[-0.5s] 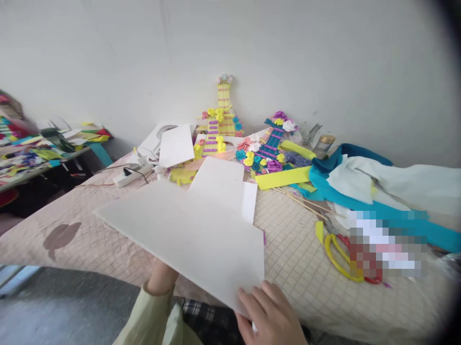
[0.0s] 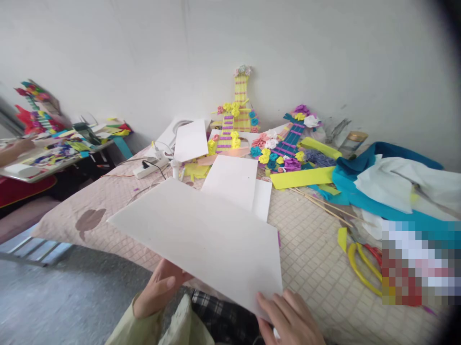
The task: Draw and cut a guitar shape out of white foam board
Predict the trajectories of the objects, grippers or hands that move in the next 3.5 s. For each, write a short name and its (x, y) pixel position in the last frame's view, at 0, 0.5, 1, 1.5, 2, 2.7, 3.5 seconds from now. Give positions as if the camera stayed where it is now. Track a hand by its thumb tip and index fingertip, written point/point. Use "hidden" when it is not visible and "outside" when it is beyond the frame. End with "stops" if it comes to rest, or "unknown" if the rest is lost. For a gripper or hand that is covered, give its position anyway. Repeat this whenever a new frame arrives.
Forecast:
large white foam board: (205, 240) (229, 221) (260, 237) (258, 237) stops
crumpled white tissue: (277, 334) (373, 284) (323, 257) (298, 244) (300, 235) (298, 216) (303, 202)
left hand: (177, 267)/(185, 246) (189, 210)/(189, 203) (237, 243)/(241, 219) (257, 320)/(265, 276) (255, 319)/(264, 278) (252, 319)/(264, 276) (258, 322)/(262, 276)
right hand: (265, 305)/(256, 297) (362, 294)/(364, 270) (323, 265)/(321, 260) (300, 242)/(293, 242) (298, 237)/(293, 236) (298, 219)/(293, 218) (299, 200)/(296, 200)

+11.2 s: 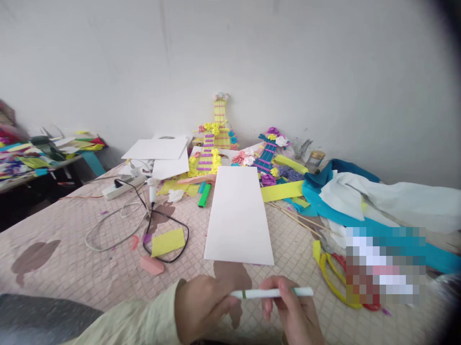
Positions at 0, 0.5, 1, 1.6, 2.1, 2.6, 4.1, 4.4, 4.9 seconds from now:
large white foam board: (238, 211) (238, 211) (238, 211) (256, 252) (260, 270) (265, 290) (246, 251) (244, 247) (244, 247)
white pen with green tip: (274, 293) (315, 254) (288, 236) (320, 249) (334, 279) (351, 315) (253, 191) (251, 194) (256, 185)
small white pen cap: (232, 294) (188, 231) (190, 210) stops
left hand: (237, 294)/(233, 310) (195, 230)/(186, 239) (167, 196)/(170, 194) (149, 273)/(160, 263) (194, 257)/(200, 243) (219, 204)/(217, 200) (221, 207)/(220, 201) (222, 209)/(220, 198) (223, 211)/(224, 202)
right hand: (282, 282)/(263, 289) (321, 249)/(305, 242) (281, 228)/(276, 228) (297, 254)/(315, 258) unknown

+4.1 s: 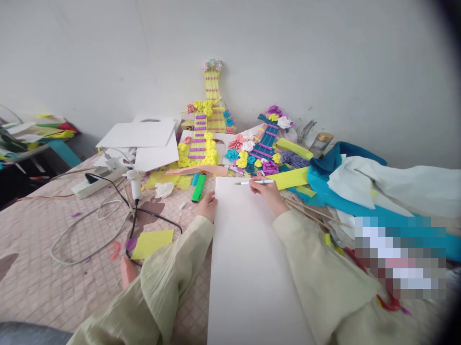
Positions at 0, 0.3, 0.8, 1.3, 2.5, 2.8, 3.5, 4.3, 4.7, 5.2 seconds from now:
white pen with green tip: (255, 182) (253, 185) (259, 175) (251, 190) (251, 190) (252, 192) (261, 188) (257, 205) (256, 207) (257, 211)
right hand: (251, 182)/(252, 183) (252, 185)/(252, 185) (274, 175)/(268, 176) (250, 189)/(250, 191) (251, 189)/(250, 190) (251, 192)/(250, 194) (266, 185)/(264, 188) (257, 206)/(256, 206) (256, 206)/(256, 206) (257, 211)/(258, 213)

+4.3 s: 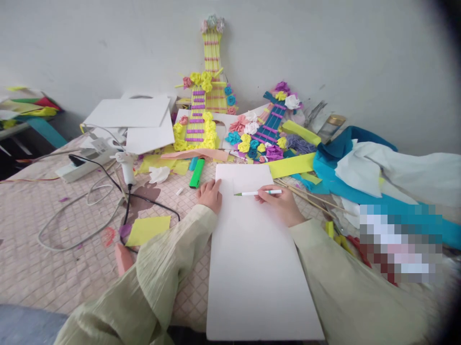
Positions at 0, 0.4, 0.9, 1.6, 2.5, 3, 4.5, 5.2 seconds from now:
large white foam board: (254, 241) (254, 241) (254, 241) (254, 241) (254, 241) (254, 241) (254, 241) (243, 253)
white pen with green tip: (259, 193) (258, 194) (259, 199) (274, 175) (274, 176) (275, 176) (297, 176) (284, 193)
left hand: (217, 192)/(220, 181) (217, 192)/(220, 181) (217, 192)/(220, 181) (217, 193)/(221, 181) (217, 192)/(220, 181) (217, 192)/(220, 181) (217, 193)/(221, 181) (207, 192)/(212, 181)
right hand: (260, 193)/(259, 193) (259, 193)/(259, 193) (260, 198)/(261, 200) (276, 173)/(277, 176) (277, 175)/(276, 176) (277, 175)/(277, 176) (307, 174)/(309, 178) (294, 193)/(289, 193)

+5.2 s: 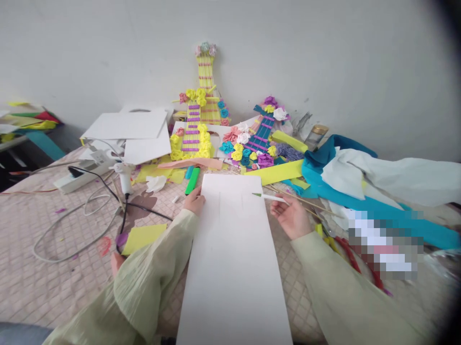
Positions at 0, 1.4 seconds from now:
right hand: (282, 198)/(278, 198) (268, 200)/(268, 202)

